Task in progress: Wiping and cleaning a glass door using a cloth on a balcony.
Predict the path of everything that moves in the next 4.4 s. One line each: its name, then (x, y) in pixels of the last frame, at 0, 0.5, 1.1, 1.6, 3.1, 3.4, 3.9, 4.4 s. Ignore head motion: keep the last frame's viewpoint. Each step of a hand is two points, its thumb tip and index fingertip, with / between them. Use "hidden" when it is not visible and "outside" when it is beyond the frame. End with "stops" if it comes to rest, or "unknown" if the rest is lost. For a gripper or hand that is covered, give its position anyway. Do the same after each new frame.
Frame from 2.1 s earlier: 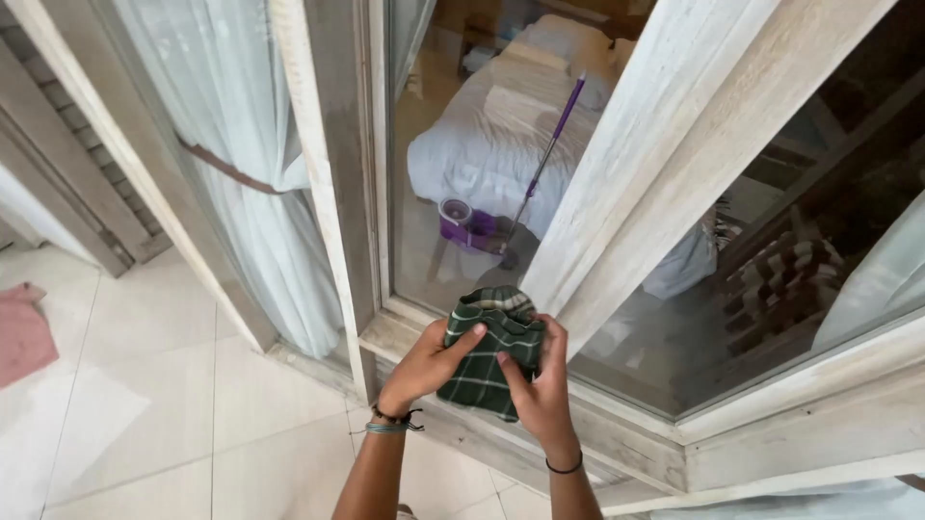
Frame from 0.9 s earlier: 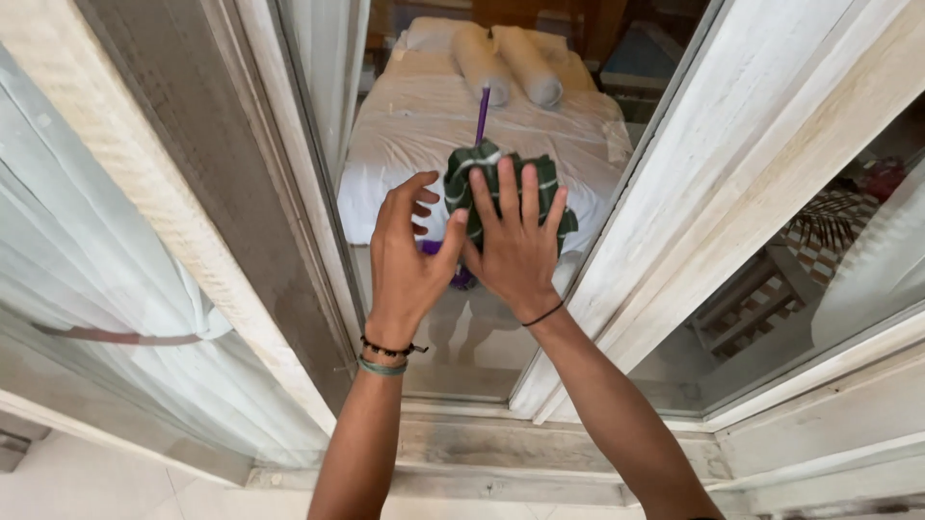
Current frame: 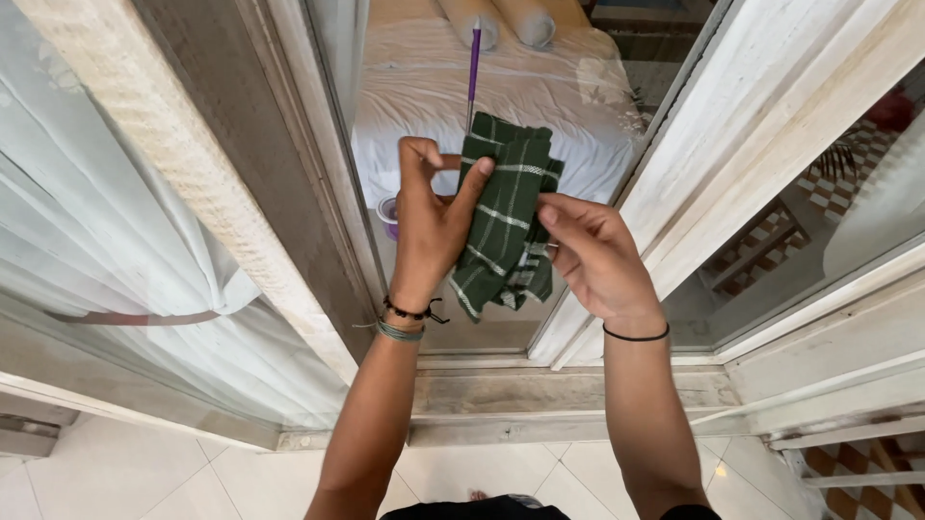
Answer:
green plaid cloth: (506, 214) (517, 190) (576, 151) (517, 71) outside outside outside outside
left hand: (482, 162)/(438, 162) (445, 165)/(453, 179) (604, 73)/(606, 43) (450, 96)/(461, 47) (397, 112)/(389, 41) (414, 80)/(410, 1) (420, 71)/outside (436, 65)/outside
right hand: (553, 216)/(533, 206) (583, 238)/(586, 218) (526, 138)/(594, 100) (463, 98)/(490, 19) outside outside outside outside

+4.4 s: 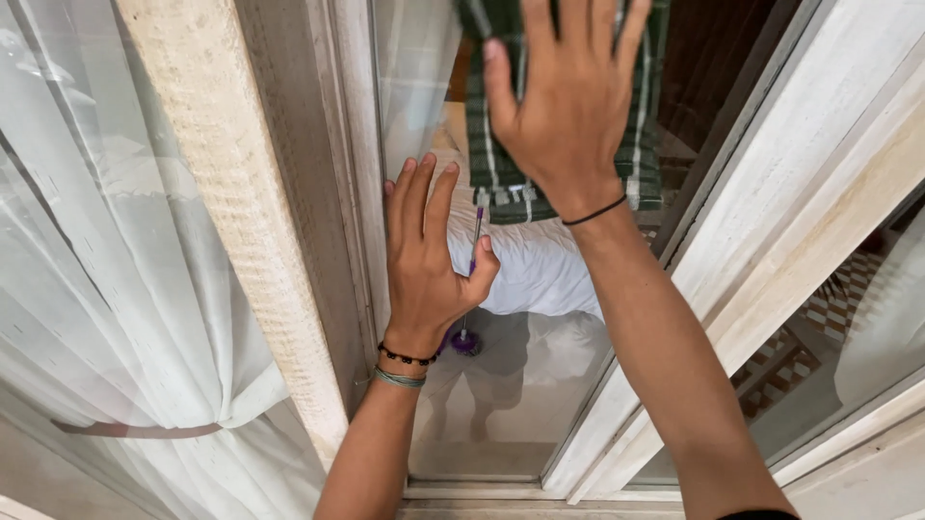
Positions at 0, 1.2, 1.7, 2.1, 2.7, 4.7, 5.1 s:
green plaid cloth: (567, 87) hidden (628, 6) outside outside (691, 48) (655, 36)
left hand: (485, 233)/(455, 171) (506, 159)/(469, 79) (514, 102)/(492, 12) (513, 75)/outside (497, 65)/outside (477, 123)/(453, 46) (474, 127)/(459, 53)

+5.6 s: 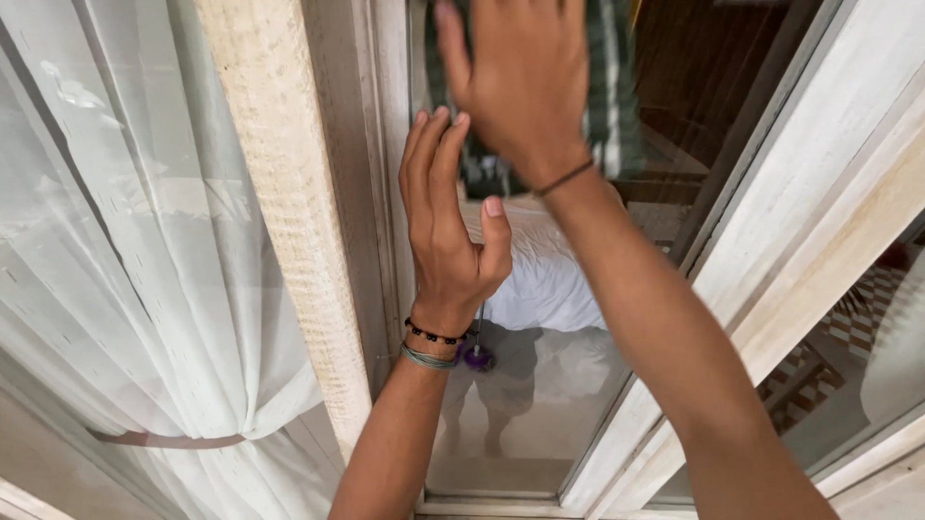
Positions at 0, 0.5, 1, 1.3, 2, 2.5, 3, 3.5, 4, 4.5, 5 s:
green plaid cloth: (538, 72) (545, 128) (551, 175) (472, 321) (565, 275) (621, 342) (602, 363) (572, 325) (551, 291) (550, 295) (515, 341)
left hand: (487, 195)/(461, 127) (481, 286)/(466, 226) (453, 337)/(441, 284) (452, 361)/(440, 312) (517, 364)/(515, 316) (557, 383)/(560, 338) (547, 388)/(547, 344) (515, 370)/(510, 332) (494, 370)/(497, 347) (483, 367)/(488, 347) (482, 379)/(485, 363)

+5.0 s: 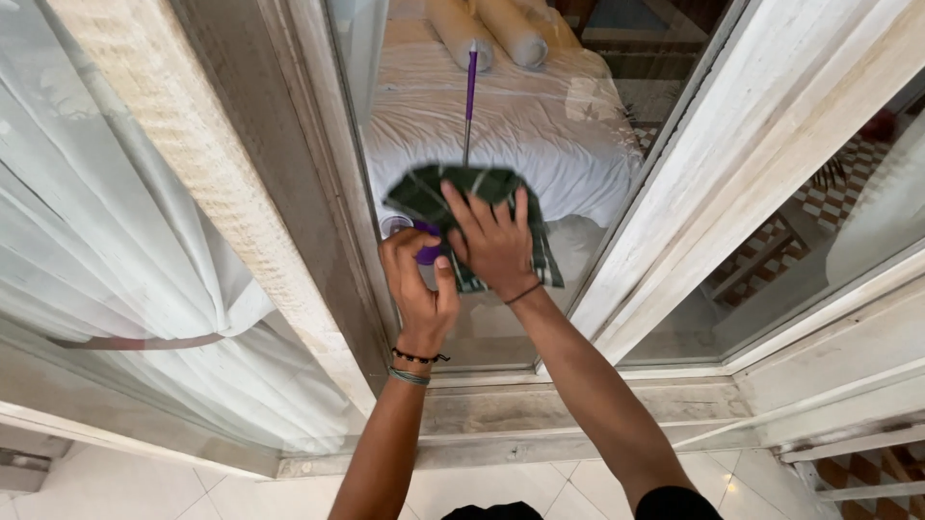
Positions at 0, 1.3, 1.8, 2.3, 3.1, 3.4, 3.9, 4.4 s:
green plaid cloth: (477, 221) (591, 194) (488, 65) (452, 140) (491, 153) (490, 259) (549, 303) (492, 295)
left hand: (437, 260)/(441, 244) (449, 247)/(451, 222) (429, 255)/(432, 231) (398, 267)/(408, 238) (410, 283)/(419, 263) (428, 293)/(439, 280) (472, 312)/(479, 302) (450, 336)/(448, 310)
right hand: (454, 227)/(447, 188) (554, 190)/(593, 146) (422, 5)/outside (413, 150)/(412, 88) (454, 164)/(480, 113) (471, 263)/(470, 228) (526, 304)/(546, 274) (472, 295)/(481, 269)

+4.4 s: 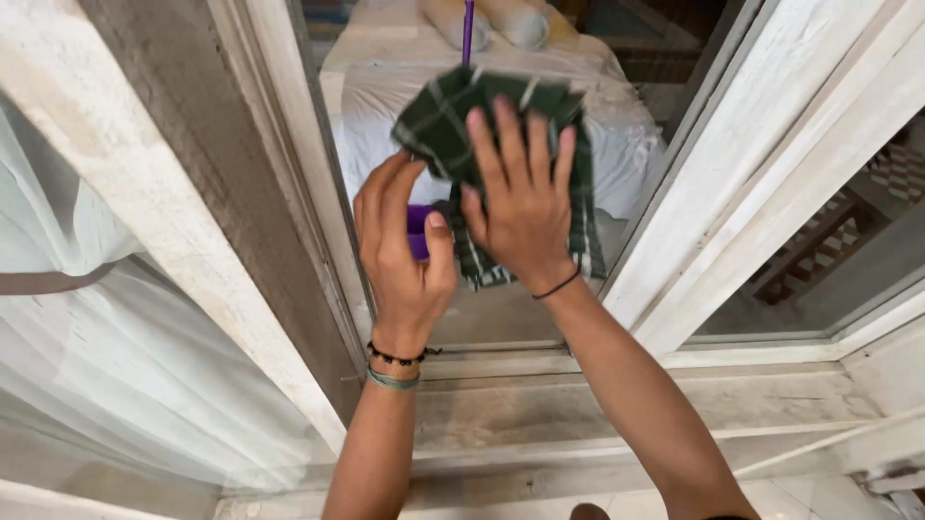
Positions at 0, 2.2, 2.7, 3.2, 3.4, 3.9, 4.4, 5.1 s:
green plaid cloth: (509, 166) (543, 262) (526, 266) (510, 269) (503, 270) (521, 291) (474, 314) (441, 278)
left hand: (428, 210)/(425, 166) (421, 289)/(419, 260) (422, 293)/(418, 265) (429, 301)/(422, 271) (439, 307)/(433, 277) (425, 332)/(425, 314) (402, 352)/(400, 331) (392, 372)/(388, 345)
right hand: (471, 171)/(487, 109) (497, 234)/(519, 199) unknown

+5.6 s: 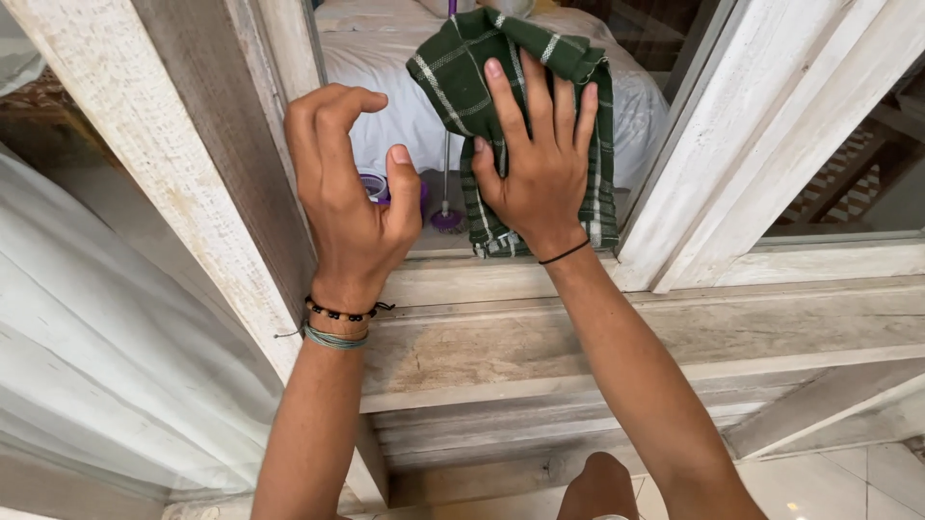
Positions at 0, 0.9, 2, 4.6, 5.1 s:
green plaid cloth: (523, 123) (605, 110) (585, 75) (619, 28) (619, 83)
left hand: (388, 142)/(379, 104) (396, 143)/(386, 107) (434, 153)/(422, 79) (404, 171)/(395, 124) (411, 175)/(405, 125)
right hand: (478, 134)/(492, 69) (561, 101)/(589, 36) (529, 49)/outside outside (566, 64)/outside

